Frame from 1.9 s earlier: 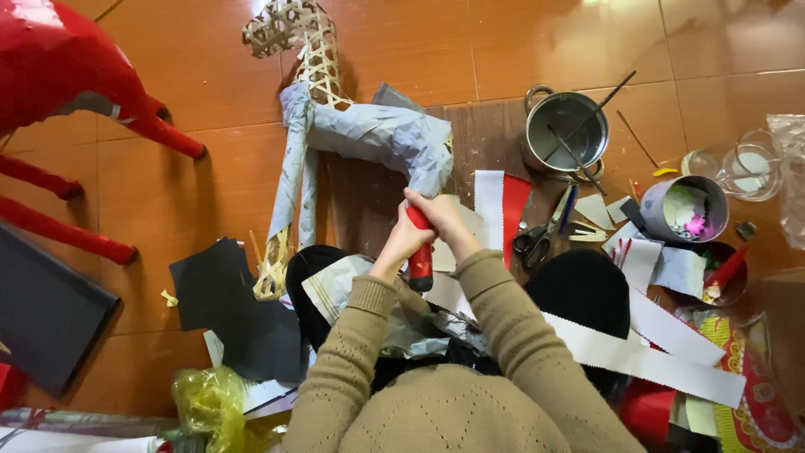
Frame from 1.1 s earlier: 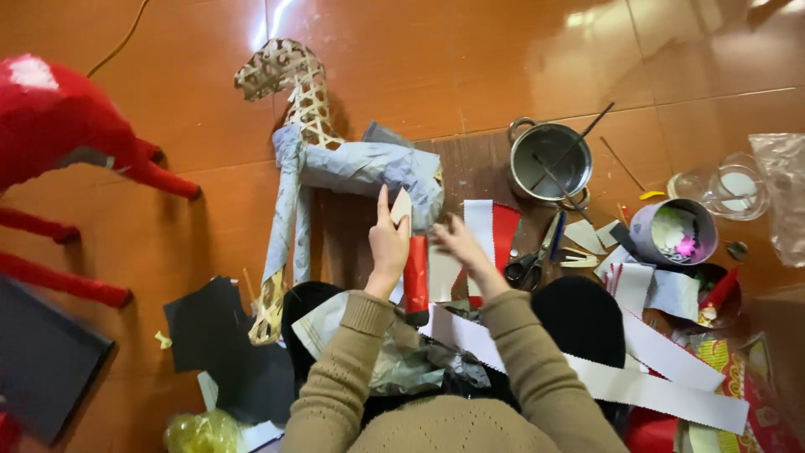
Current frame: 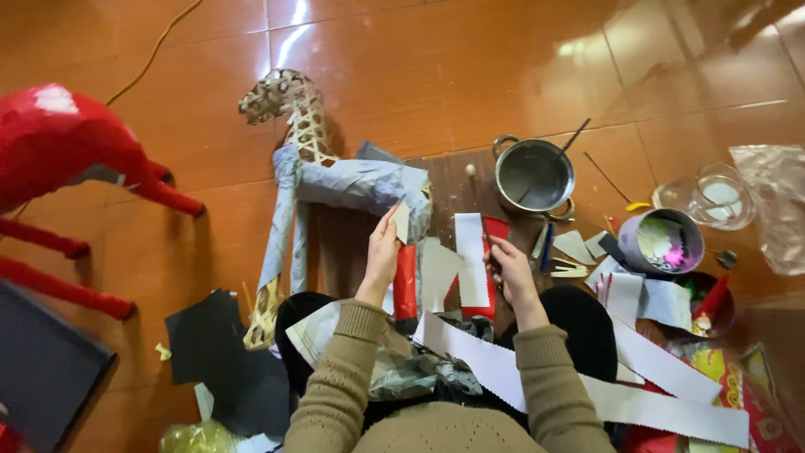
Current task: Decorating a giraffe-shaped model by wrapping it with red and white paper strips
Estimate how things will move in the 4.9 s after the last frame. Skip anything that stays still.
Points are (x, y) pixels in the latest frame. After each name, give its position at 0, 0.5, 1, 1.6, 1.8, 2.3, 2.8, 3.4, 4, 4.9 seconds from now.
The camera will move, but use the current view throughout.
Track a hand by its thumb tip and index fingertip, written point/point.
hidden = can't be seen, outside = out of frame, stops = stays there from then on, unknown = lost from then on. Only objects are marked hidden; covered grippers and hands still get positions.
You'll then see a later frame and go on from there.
thin glue brush: (483, 224) (432, 250) (431, 232) (537, 193) stops
red paper strip with white backing: (404, 264) (401, 265) (402, 267) (404, 265) (404, 265) (402, 254) (400, 252) (401, 252) (399, 253) (484, 198)
left hand: (393, 221)/(398, 204) (396, 224)/(394, 207) (386, 224)/(392, 208) (380, 214)/(401, 203) (380, 214)/(398, 203) (410, 261)/(383, 240) (408, 257)/(383, 237) (409, 257)/(385, 236) (413, 261)/(393, 247) (256, 321)/(254, 312)
right hand: (492, 247)/(485, 238) (457, 271)/(447, 257) (460, 256)/(455, 250) (448, 237)/(450, 236) (424, 229)/(424, 233) (425, 221)/(423, 228) (421, 223)/(422, 226) (421, 222)/(420, 224) (425, 201)/(441, 189) (390, 306)/(391, 287)

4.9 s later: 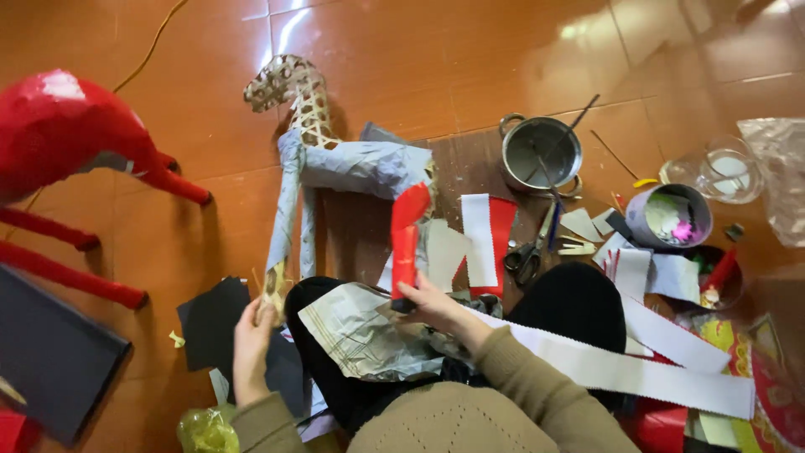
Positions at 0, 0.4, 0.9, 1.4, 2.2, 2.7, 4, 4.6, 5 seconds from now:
paper-covered bamboo giraffe model: (356, 166) (381, 112) (414, 126) stops
small black paper sheet: hidden hidden hidden hidden (270, 383) (348, 315) (383, 267) (367, 265) (389, 262)
left hand: (267, 302)/(264, 294) (294, 214)/(297, 204) (364, 268)/(360, 259) (236, 359)/(233, 367) (292, 363)/(283, 365) (377, 356)/(378, 346) (357, 275)/(370, 275) (377, 265)/(371, 265) (382, 242)/(372, 239)
right hand: (399, 283)/(399, 266) (447, 189)/(441, 189) (523, 234)/(522, 223) (511, 263)/(513, 262) (502, 265)/(504, 266) (381, 336)/(373, 327) (423, 290)/(443, 249) (384, 248)/(387, 250) (388, 244)/(392, 246)

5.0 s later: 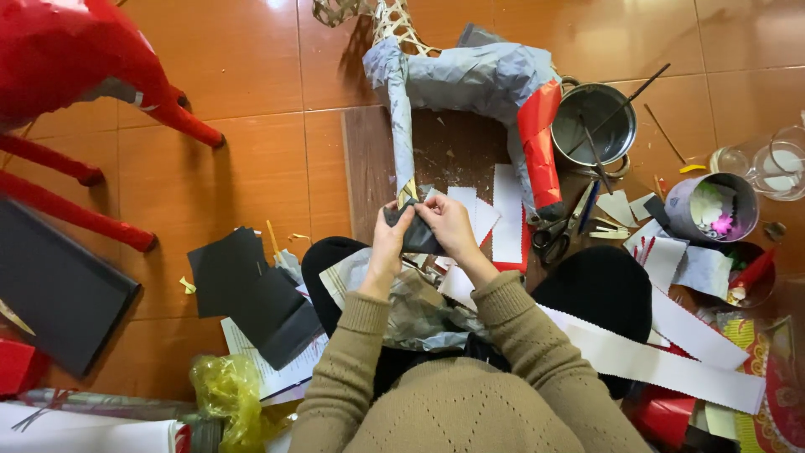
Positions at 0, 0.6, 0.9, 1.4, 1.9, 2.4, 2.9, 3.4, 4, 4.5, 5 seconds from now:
small black paper sheet: (415, 228) (427, 225) (428, 226) (415, 226) (412, 227) (411, 227) (412, 228) (415, 229) (420, 233) (415, 227) (405, 241)
long red and white paper strip: (596, 350) (596, 350) (596, 350) (596, 350) (596, 350) (596, 350) (596, 350) (604, 353) (672, 260) (590, 224) (548, 275)
left hand: (411, 206)/(398, 201) (433, 203)/(418, 190) (432, 207)/(418, 192) (423, 202)/(416, 197) (424, 206)/(413, 192) (421, 198)/(419, 195) (427, 211)/(420, 198) (427, 217)/(422, 201) (420, 205)/(422, 201) (412, 194)/(415, 197) (388, 186)/(400, 190)
right hand: (416, 208)/(420, 211) (474, 206)/(455, 204) (429, 238)/(431, 238) (425, 227)/(433, 209) (416, 221)/(419, 203) (411, 215)/(410, 209) (440, 234)/(439, 234) (482, 282)/(483, 280) (584, 117)/(588, 122) (565, 142)/(558, 134) (424, 230)/(405, 210)

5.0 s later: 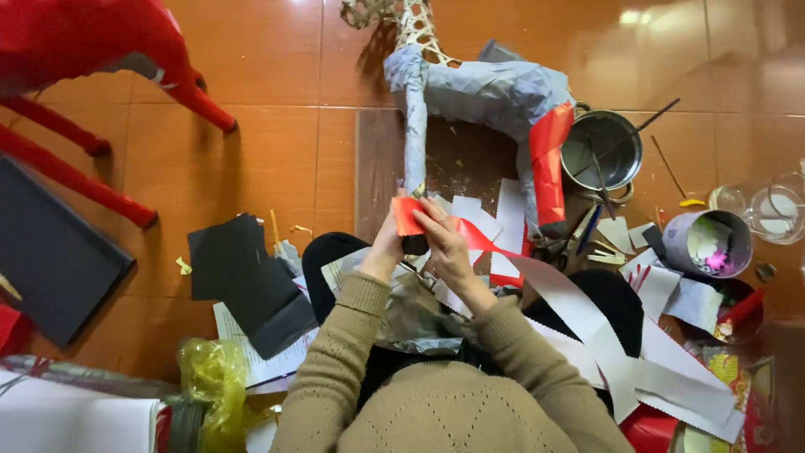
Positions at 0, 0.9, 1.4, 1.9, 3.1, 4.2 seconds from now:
long red and white paper strip: (553, 289) (550, 291) (552, 292) (554, 294) (513, 219) (496, 174)
left hand: (400, 188)/(411, 193) (397, 222)/(396, 226) (402, 229)/(386, 213) (442, 233)/(414, 209) (413, 230)/(384, 201) (441, 215)/(420, 207)
right hand: (432, 234)/(417, 212) (447, 225)/(449, 231) (437, 231)/(443, 228) (434, 226)/(439, 226) (406, 215)/(413, 212) (435, 206)/(437, 211)

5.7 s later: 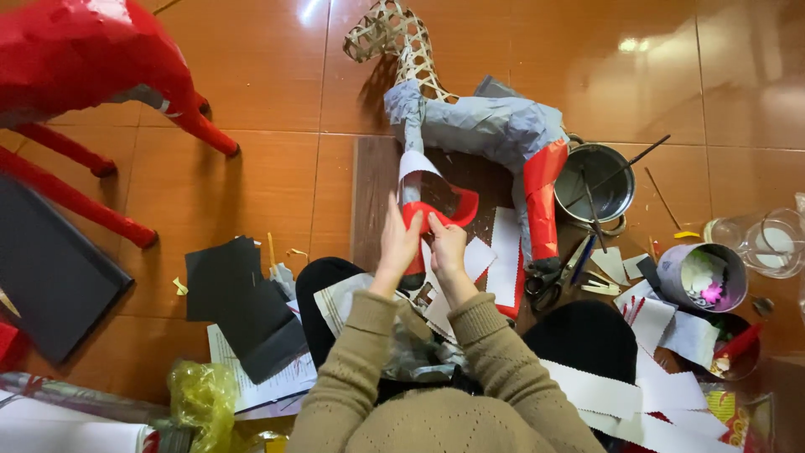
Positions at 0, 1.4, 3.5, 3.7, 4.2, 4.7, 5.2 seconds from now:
paper-covered bamboo giraffe model: (472, 128) (476, 137) (479, 148) (479, 144) (469, 140) (471, 143) (479, 142)
long red and white paper strip: (459, 208) (412, 254) (402, 210) (415, 159) (428, 193) (411, 225) (418, 234)
left hand: (428, 210)/(401, 184) (414, 233)/(363, 207) (377, 184)/(344, 157) (428, 175)/(417, 139) (423, 207)/(410, 198) (429, 228)/(403, 187) (408, 182)/(391, 144)
right hand: (429, 210)/(428, 219) (397, 219)/(404, 221) (406, 203)/(426, 178) (407, 213)/(412, 209) (425, 204)/(425, 214) (394, 190)/(398, 184) (446, 178)/(456, 155)

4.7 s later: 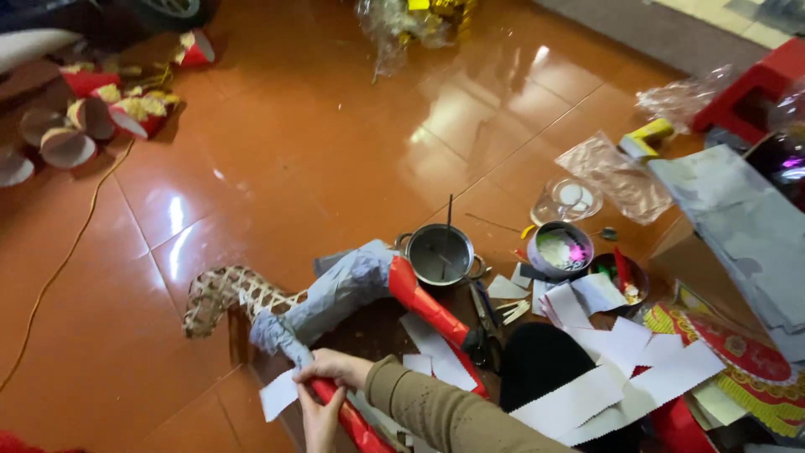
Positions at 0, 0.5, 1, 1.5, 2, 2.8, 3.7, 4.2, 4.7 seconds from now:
thin glue brush: (450, 264) (450, 264) (454, 270) (429, 254) (345, 349) hidden (456, 265) stops
long red and white paper strip: (330, 396) (337, 401) (311, 353) (333, 388) (345, 402) (347, 410) (349, 397) (360, 411) (354, 408)
left hand: (342, 388)/(299, 372) (297, 367)/(258, 353) (315, 356)/(292, 337) (307, 346)/(299, 330) (291, 363)/(289, 353) (308, 379)/(276, 354) (296, 364)/(283, 350) (327, 354)/(299, 356) (315, 426)/(294, 432)
right hand: (295, 381)/(296, 372) (321, 339)/(318, 316) (466, 284)/(458, 280) (460, 285)/(450, 278) (380, 362)/(367, 352) (384, 330)/(366, 319) (319, 345)/(329, 345) (296, 361)/(304, 357) (291, 346)/(298, 351)

